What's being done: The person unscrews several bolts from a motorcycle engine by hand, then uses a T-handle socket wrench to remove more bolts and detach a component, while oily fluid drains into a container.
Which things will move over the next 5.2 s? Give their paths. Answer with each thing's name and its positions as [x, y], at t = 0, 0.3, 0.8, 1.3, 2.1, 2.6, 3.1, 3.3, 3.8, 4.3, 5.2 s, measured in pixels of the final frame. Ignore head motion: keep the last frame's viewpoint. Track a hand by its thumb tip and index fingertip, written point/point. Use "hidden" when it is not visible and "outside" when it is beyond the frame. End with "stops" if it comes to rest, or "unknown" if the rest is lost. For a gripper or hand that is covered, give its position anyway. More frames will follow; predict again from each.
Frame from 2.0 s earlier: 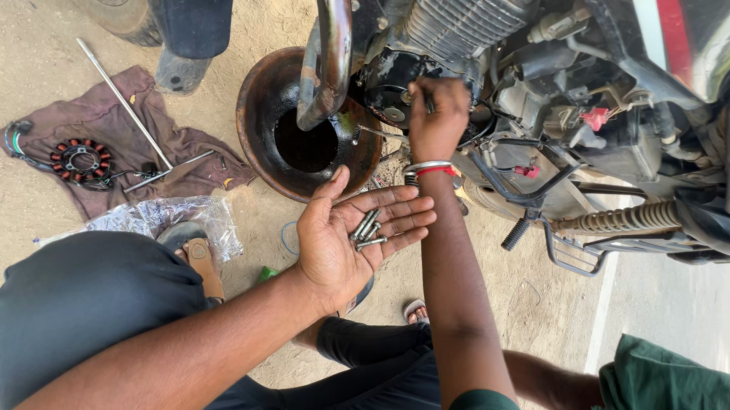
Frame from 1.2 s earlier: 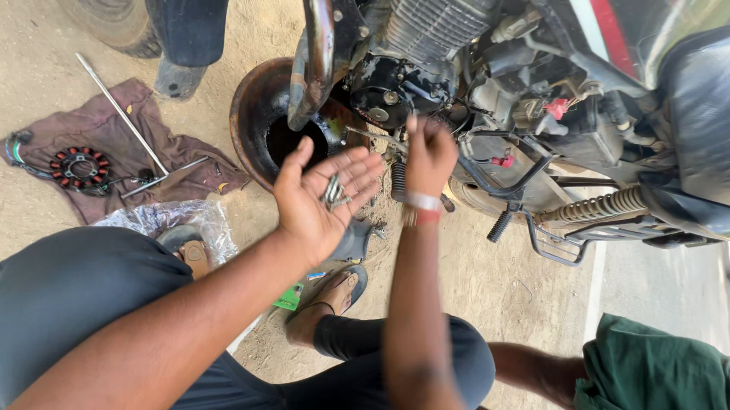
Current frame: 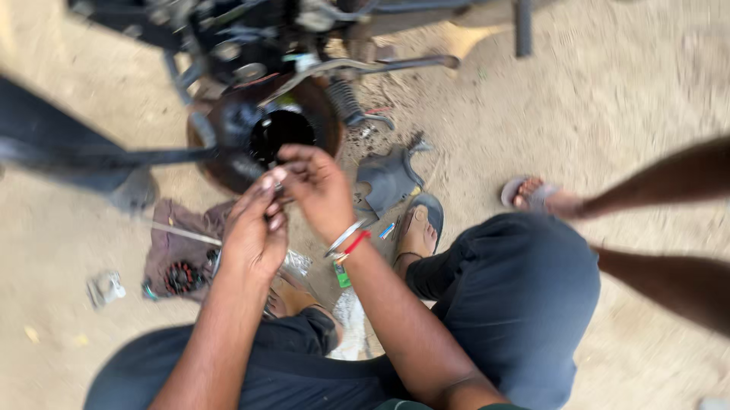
handful of metal bolts: [275, 196] [260, 197] [257, 201] [262, 198] [241, 192] [199, 191] [199, 204] [206, 210] [208, 212] [218, 205] [232, 204]
left hand: [268, 186]/[274, 177] [243, 171]/[254, 169] [255, 172]/[265, 171] [252, 172]/[270, 175] [216, 174]/[232, 163] [190, 179]/[176, 153] [192, 190]/[186, 164] [197, 192]/[193, 170] [202, 194]/[200, 172] [215, 189]/[210, 168] [231, 194]/[222, 172]
right hand: [278, 173]/[275, 155] [273, 168]/[268, 154] [284, 22]/[288, 22] [287, 25]/[290, 19] [293, 48]/[291, 48] [207, 195]/[199, 168] [298, 65]/[303, 55] [286, 48]/[291, 41] [296, 60]/[295, 60] [290, 64]/[299, 48] [277, 42]/[273, 43]

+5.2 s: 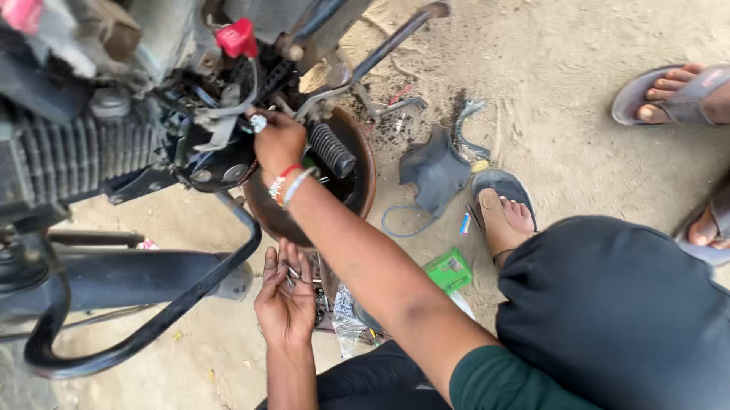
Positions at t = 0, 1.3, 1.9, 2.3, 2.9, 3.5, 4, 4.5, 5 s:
handful of metal bolts: [291, 277] [290, 256] [292, 253] [293, 257] [289, 259] hidden hidden hidden hidden
left hand: [283, 272]/[272, 251] [279, 240]/[268, 225] [279, 237]/[268, 223] [281, 242]/[271, 226] [277, 249]/[271, 234] [241, 394]/[223, 386] outside [153, 279]/[151, 265] [198, 200]/[198, 182]
right hand: [252, 110]/[251, 111] [277, 155]/[273, 140] [276, 151]/[268, 130] [277, 137]/[281, 133] [281, 142]/[281, 116] [276, 381]/[274, 368] [319, 216]/[323, 212] [283, 161]/[289, 153] [263, 162]/[270, 149]

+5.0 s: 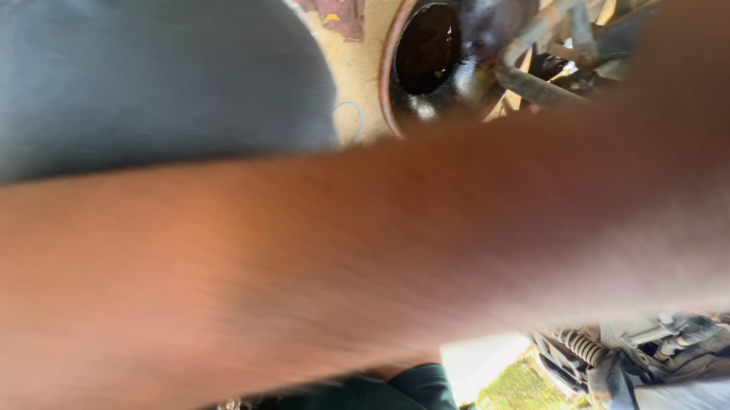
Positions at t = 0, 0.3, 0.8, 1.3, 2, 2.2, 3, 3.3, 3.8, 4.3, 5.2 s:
T-handle socket wrench: [475, 190] [475, 190] [475, 190] outside [653, 178] [545, 270] [542, 225] [547, 225] [543, 223] [547, 219] [548, 226]
left hand: [640, 122]/[641, 114] [576, 151]/[577, 138] outside outside outside/[714, 231] [562, 342]/[532, 312] [551, 243]/[534, 241] [548, 248]/[523, 251] [532, 253]/[509, 254] [552, 251]/[527, 255] [550, 255]/[526, 259]
right hand: [554, 165]/[549, 166] [577, 133]/[568, 132] [569, 103]/[563, 96] [480, 121]/[490, 119] [552, 255]/[611, 229] [486, 339]/[475, 307] [513, 271]/[529, 269] [529, 286]/[526, 258] [494, 285]/[492, 275] [498, 290]/[495, 282] [490, 300]/[516, 333]

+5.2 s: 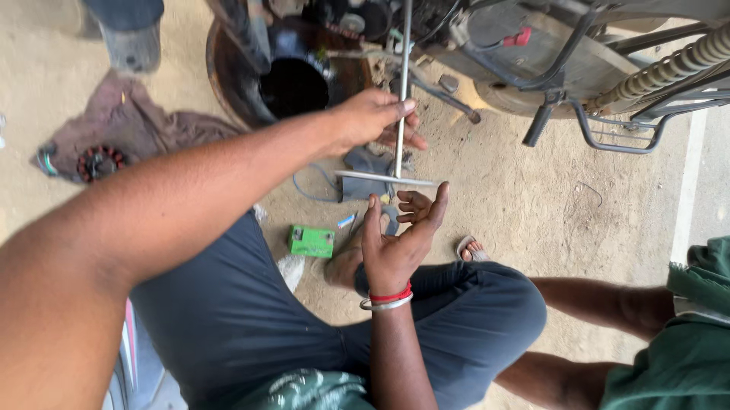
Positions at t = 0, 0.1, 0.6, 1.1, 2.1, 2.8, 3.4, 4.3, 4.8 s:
T-handle socket wrench: [404, 89] [401, 84] [407, 95] [407, 85] [397, 78] [400, 81] [405, 101] [423, 101] [439, 84]
left hand: [410, 106]/[414, 129] [412, 98]/[417, 122] [418, 105]/[416, 126] [418, 103]/[416, 124] [409, 98]/[411, 120] [410, 96]/[411, 119] [414, 109]/[415, 133] [437, 110]/[435, 136] [449, 113]/[442, 137]
right hand: [376, 201]/[438, 189] [375, 195]/[435, 181] [388, 193]/[425, 188] [378, 209]/[435, 195] [409, 194]/[379, 201] [390, 192]/[393, 189] [416, 159]/[393, 145] [409, 156]/[418, 145] [426, 200]/[417, 196]

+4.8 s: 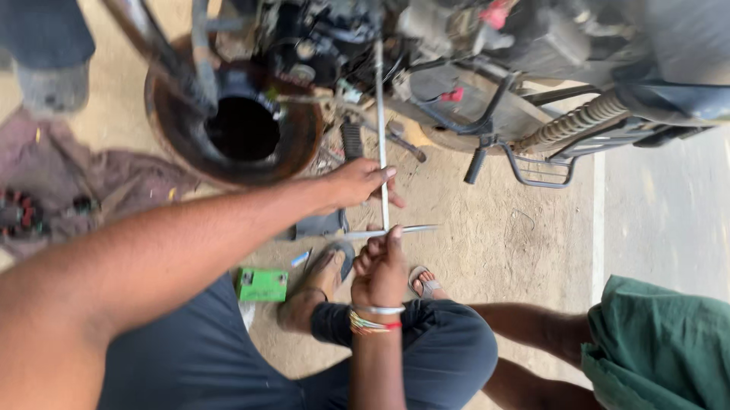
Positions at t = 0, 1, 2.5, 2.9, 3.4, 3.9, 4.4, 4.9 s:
T-handle socket wrench: [382, 148] [362, 158] [371, 154] [367, 155] [371, 152] [366, 156] [360, 153] [309, 162]
left hand: [394, 173]/[391, 193] [374, 165]/[372, 189] [383, 171]/[384, 191] [377, 170]/[377, 190] [382, 162]/[382, 184] [379, 157]/[378, 179] [369, 146]/[368, 169] [322, 146]/[322, 176]
right hand: [383, 254]/[374, 249] [369, 256]/[373, 249] [378, 243]/[377, 235] [359, 255]/[377, 242] [372, 244]/[394, 233] [358, 251]/[404, 243] [355, 203]/[356, 199] [310, 222]/[314, 205]

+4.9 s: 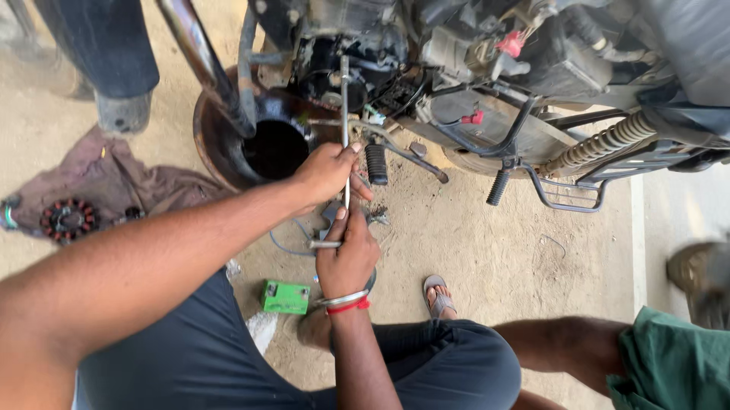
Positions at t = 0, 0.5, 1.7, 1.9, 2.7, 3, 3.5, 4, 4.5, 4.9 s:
T-handle socket wrench: [346, 157] [339, 154] [343, 142] [348, 152] [343, 158] [342, 156] [343, 154] [342, 156] [336, 155] [336, 153]
left hand: [358, 144]/[355, 172] [351, 139]/[349, 165] [352, 172]/[350, 193] [355, 177]/[354, 196] [355, 167]/[354, 191] [353, 161]/[351, 183] [355, 159]/[354, 183] [351, 171]/[349, 194] [349, 158]/[347, 183] [345, 159]/[346, 181]
right hand: [343, 212]/[347, 197] [334, 211]/[344, 195] [344, 256]/[321, 263] [329, 264]/[358, 252] [339, 253]/[327, 261] [358, 239]/[337, 238] [360, 229]/[336, 234] [360, 234]/[336, 236] [351, 229]/[322, 229] [341, 235]/[319, 247]

